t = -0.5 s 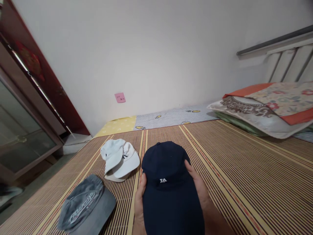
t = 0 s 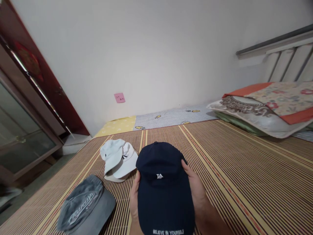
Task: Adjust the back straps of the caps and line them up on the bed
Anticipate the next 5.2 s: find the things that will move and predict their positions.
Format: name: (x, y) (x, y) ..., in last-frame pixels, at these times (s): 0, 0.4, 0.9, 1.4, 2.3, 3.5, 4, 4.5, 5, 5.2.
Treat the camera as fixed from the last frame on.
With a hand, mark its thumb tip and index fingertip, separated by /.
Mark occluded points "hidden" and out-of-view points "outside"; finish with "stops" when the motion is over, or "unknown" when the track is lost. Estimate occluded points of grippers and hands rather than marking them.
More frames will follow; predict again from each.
navy blue baseball cap: (164, 186) (164, 187) (165, 186) (168, 188) (172, 194) (173, 205) (178, 206) (181, 213) stops
left hand: (141, 177)/(144, 168) (141, 173)/(145, 163) (137, 170)/(142, 160) (138, 170)/(140, 161) (142, 172)/(142, 167) (148, 173)/(149, 175) (153, 181)/(151, 182) (157, 183)/(158, 189) (158, 181)/(162, 181) (156, 179)/(161, 180)

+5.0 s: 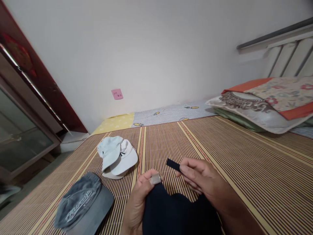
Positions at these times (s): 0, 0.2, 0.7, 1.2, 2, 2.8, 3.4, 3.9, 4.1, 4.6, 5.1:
left hand: (155, 179)/(160, 179) (154, 178)/(159, 177) (150, 173)/(151, 176) (156, 174)/(158, 178) (158, 177)/(161, 178) (168, 179)/(166, 188) (163, 175)/(162, 183) (165, 176)/(164, 183) (164, 173)/(163, 182) (165, 177)/(164, 183) (163, 173)/(162, 179)
right hand: (179, 164)/(179, 177) (179, 165)/(179, 175) (176, 163)/(178, 171) (172, 172)/(176, 181) (172, 174)/(179, 182) (173, 182)/(180, 189) (175, 184)/(170, 178) (173, 187)/(168, 177) (175, 184)/(169, 172) (174, 184)/(169, 177) (176, 182)/(171, 171)

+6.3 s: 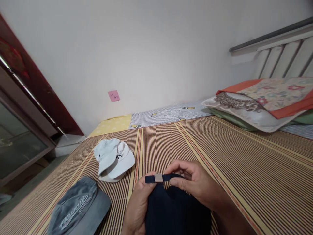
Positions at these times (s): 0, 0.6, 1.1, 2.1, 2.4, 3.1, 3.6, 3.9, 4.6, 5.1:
navy blue baseball cap: (177, 209) (177, 209) (176, 209) (169, 205) (171, 208) (174, 199) (173, 199) (174, 199) (173, 204) (176, 207)
left hand: (161, 178)/(158, 181) (162, 177)/(159, 182) (151, 169)/(159, 177) (144, 173)/(145, 168) (142, 179)/(140, 171) (146, 174)/(144, 169) (146, 174)/(144, 168) (144, 176)/(142, 171) (144, 176)/(143, 171) (146, 177)/(150, 171)
right hand: (168, 180)/(165, 176) (168, 181)/(163, 175) (170, 180)/(165, 176) (179, 177)/(170, 173) (197, 186)/(190, 177) (184, 159)/(181, 154) (182, 159)/(180, 157) (183, 159)/(181, 159) (183, 163)/(178, 165) (181, 162)/(179, 169)

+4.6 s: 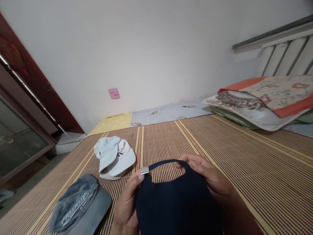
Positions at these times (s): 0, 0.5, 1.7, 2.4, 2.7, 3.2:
navy blue baseball cap: (176, 202) (179, 205) (174, 207) (167, 200) (171, 203) (173, 206)
left hand: (146, 174)/(145, 169) (148, 175)/(151, 169) (145, 170)/(149, 174) (136, 167)/(138, 157) (140, 170)/(142, 162) (143, 171)/(148, 165)
right hand: (186, 161)/(180, 163) (184, 160)/(182, 167) (180, 163)/(177, 169) (181, 162)/(169, 163) (178, 161)/(173, 168) (183, 165)/(185, 174)

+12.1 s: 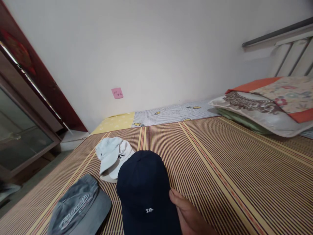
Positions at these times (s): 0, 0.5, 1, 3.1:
navy blue baseball cap: (147, 193) (150, 195) (159, 190) (178, 193)
right hand: (169, 189)/(158, 186) (171, 187)/(160, 181) (178, 178)/(167, 171) (197, 166)/(175, 167)

